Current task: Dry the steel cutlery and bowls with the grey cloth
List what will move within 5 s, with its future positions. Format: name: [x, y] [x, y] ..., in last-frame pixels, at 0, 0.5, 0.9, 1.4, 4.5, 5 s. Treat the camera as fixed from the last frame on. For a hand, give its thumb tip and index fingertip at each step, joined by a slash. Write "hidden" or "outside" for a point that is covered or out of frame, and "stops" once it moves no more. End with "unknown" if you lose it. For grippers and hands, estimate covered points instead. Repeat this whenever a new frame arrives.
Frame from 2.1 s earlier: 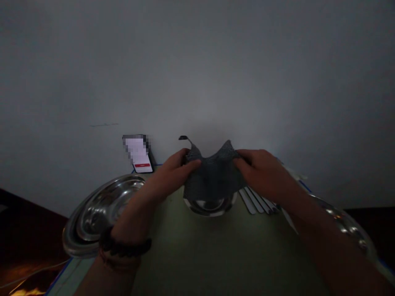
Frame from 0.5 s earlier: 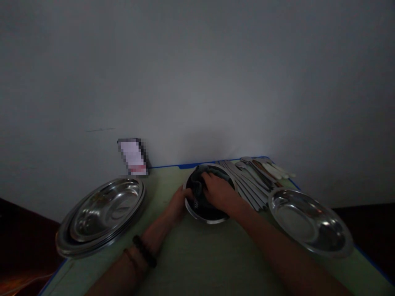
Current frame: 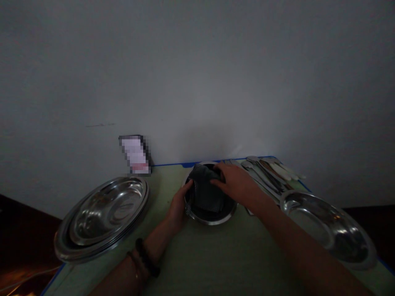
grey cloth: [207, 189] [248, 138] [200, 189] [207, 192] [211, 173] [215, 163]
small steel bowl: [210, 195] [209, 192] [207, 192] [215, 193] [198, 182] [209, 191]
right hand: [214, 181]/[213, 173] [261, 127]/[257, 126] [198, 189]/[195, 188] [205, 182]/[204, 180] [217, 173]/[218, 159] [217, 166]/[215, 161]

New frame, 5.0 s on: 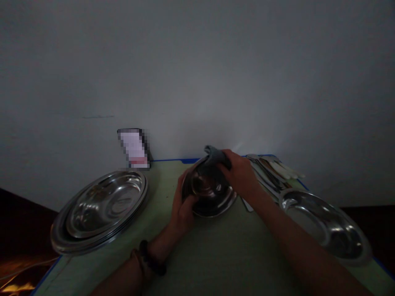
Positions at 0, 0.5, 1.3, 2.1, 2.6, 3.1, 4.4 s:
grey cloth: [215, 160] [225, 159] [217, 165] [216, 162] [216, 154] [228, 148] [207, 164]
small steel bowl: [209, 187] [203, 166] [201, 169] [199, 167] [211, 178] [217, 172] [196, 165]
right hand: [217, 162]/[215, 157] [222, 158]/[222, 154] [219, 164]/[219, 159] [219, 163]/[220, 158] [224, 158]/[220, 152] [231, 155]/[227, 151] [224, 165]/[210, 161]

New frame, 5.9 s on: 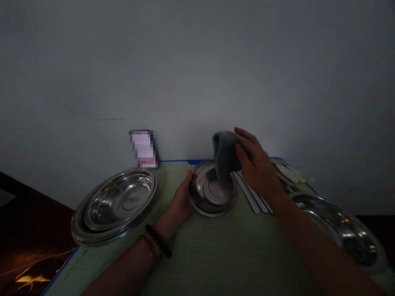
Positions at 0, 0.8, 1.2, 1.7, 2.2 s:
grey cloth: [226, 154] [205, 172] [213, 185] [194, 171] [214, 174]
small steel bowl: [213, 189] [211, 195] [200, 185] [206, 189] hidden
left hand: [192, 173]/[205, 173] [188, 172]/[197, 173] [180, 172]/[193, 168] [191, 178]/[196, 170] unknown
right hand: [233, 151]/[225, 137] [207, 170]/[201, 166] [216, 185]/[218, 168] [188, 179]/[186, 174] [219, 168]/[214, 166]

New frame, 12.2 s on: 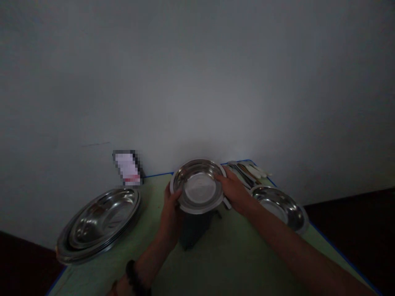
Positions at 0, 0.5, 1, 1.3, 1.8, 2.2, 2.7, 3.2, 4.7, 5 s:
small steel bowl: [199, 187] [200, 191] [205, 195] [203, 200] [232, 212] [281, 218] [284, 213] stops
small steel bowl: [280, 209] [281, 216] [248, 202] [206, 192] [230, 205] [279, 213] stops
small steel bowl: [104, 219] [104, 219] [104, 219] [104, 219] [104, 219] [104, 219] [104, 219] [102, 219] [176, 179] [179, 183]
left hand: [181, 192]/[178, 181] [192, 197]/[194, 191] [188, 190]/[193, 186] [183, 190]/[194, 188] unknown

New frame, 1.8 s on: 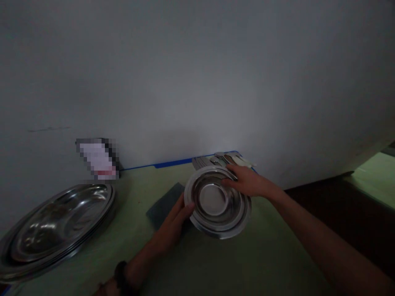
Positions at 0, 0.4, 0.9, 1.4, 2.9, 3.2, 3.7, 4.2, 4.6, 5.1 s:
grey cloth: [167, 209] [167, 209] [167, 209] [167, 209] [167, 209] [170, 225] [189, 185] [159, 185] [164, 190] [158, 187]
small steel bowl: [218, 205] [263, 207] [266, 203] stops
small steel bowl: [216, 198] [262, 202] stops
small steel bowl: [62, 222] [62, 222] [62, 222] [56, 225] [158, 173] [161, 176] [160, 179] [166, 188] [170, 190] [170, 187]
right hand: [223, 182]/[222, 178] [252, 183]/[249, 179] [201, 184]/[199, 175] [157, 208]/[158, 209] [176, 167]/[171, 167] [175, 198]/[174, 190] [196, 175]/[195, 174] [158, 195]/[160, 197] [170, 190]/[170, 181] [153, 197]/[153, 198]

